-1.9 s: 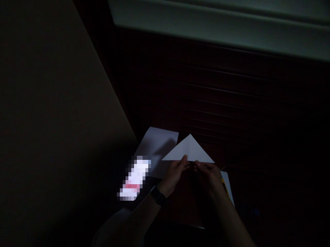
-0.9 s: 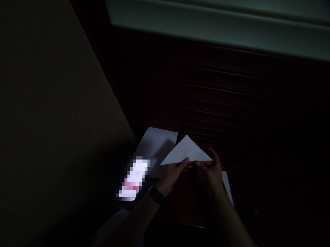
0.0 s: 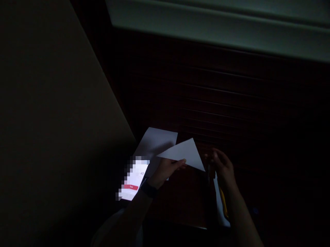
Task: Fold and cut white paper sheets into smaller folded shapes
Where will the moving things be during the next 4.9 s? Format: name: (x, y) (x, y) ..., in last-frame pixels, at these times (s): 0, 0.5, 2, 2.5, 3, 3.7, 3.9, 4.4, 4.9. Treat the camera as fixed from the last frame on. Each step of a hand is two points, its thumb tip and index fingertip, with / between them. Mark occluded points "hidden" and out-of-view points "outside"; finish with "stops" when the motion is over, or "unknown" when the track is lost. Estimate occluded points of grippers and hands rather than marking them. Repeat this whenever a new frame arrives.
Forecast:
small white square paper: (186, 153) (194, 155) (190, 166) (190, 173) (193, 173) (195, 165) (195, 164) (191, 164) (190, 166)
left hand: (185, 160)/(185, 161) (183, 156)/(185, 158) (183, 161)/(187, 157) (185, 172)/(186, 166) (182, 168)/(181, 167) (177, 157)/(179, 154) (182, 160)/(183, 155) (183, 164)/(185, 162) (184, 164)/(187, 163)
right hand: (215, 155)/(214, 150) (201, 159)/(204, 154) (199, 162)/(198, 158) (203, 165)/(201, 161) (207, 170)/(204, 164) (207, 160)/(208, 151) (201, 161)/(202, 157) (199, 166)/(196, 161) (201, 169)/(198, 164)

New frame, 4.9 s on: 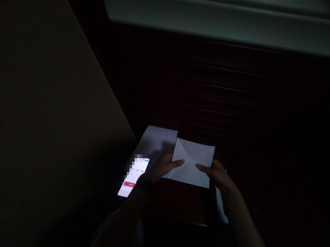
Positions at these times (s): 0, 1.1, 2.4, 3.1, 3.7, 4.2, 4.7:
small white square paper: (190, 163) (192, 157) (185, 164) (185, 168) (184, 168) (185, 175) (186, 179)
left hand: (184, 162)/(186, 160) (179, 151)/(180, 149) (183, 159)/(183, 155) (186, 160)/(187, 155) (183, 154)/(179, 150) (189, 163)/(185, 159) (191, 167)/(187, 161)
right hand: (200, 166)/(197, 161) (201, 163)/(196, 156) (191, 162)/(190, 164) (191, 162)/(189, 159) (189, 163)/(189, 158) (192, 159)/(195, 150) (191, 160)/(189, 157)

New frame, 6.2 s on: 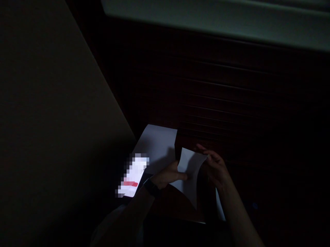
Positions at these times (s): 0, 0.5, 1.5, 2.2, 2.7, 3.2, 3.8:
small white square paper: (190, 175) (189, 159) (182, 157) (185, 155) (186, 164) (185, 173) (187, 177)
left hand: (192, 178)/(194, 167) (185, 160)/(185, 157) (185, 159)/(184, 155) (184, 154)/(189, 153) (183, 153)/(179, 144) (187, 157)/(185, 155) (189, 158)/(188, 151)
right hand: (210, 155)/(207, 152) (194, 161)/(197, 151) (190, 164)/(191, 148) (187, 162)/(191, 147) (182, 165)/(193, 147) unknown

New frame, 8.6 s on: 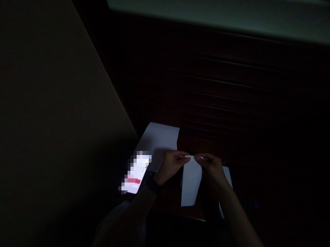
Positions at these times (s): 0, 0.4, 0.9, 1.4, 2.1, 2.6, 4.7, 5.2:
small white square paper: (191, 180) (190, 179) (190, 178) (191, 179) (192, 182) (189, 176) (192, 170) (189, 171)
right hand: (198, 158)/(197, 156) (198, 159)/(197, 157) (198, 159)/(197, 157) (198, 158)/(197, 157) (200, 156)/(200, 160) (197, 159)/(197, 164) (201, 157)/(199, 161) (197, 159)/(196, 163)

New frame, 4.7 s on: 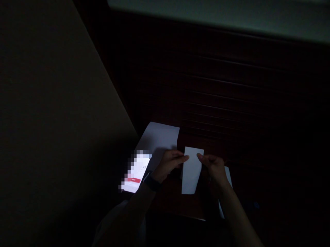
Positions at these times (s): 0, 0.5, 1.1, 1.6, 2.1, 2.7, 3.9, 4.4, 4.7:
small white square paper: (192, 169) (189, 170) (188, 167) (194, 160) (193, 159) (191, 158) (191, 155) stops
left hand: (189, 157)/(189, 159) (188, 154)/(187, 159) (186, 152)/(186, 156) (189, 155)/(190, 157) (187, 155)/(187, 156) (186, 153)/(186, 154) (184, 151)/(185, 154) (187, 156)/(186, 158) (187, 155)/(185, 157)

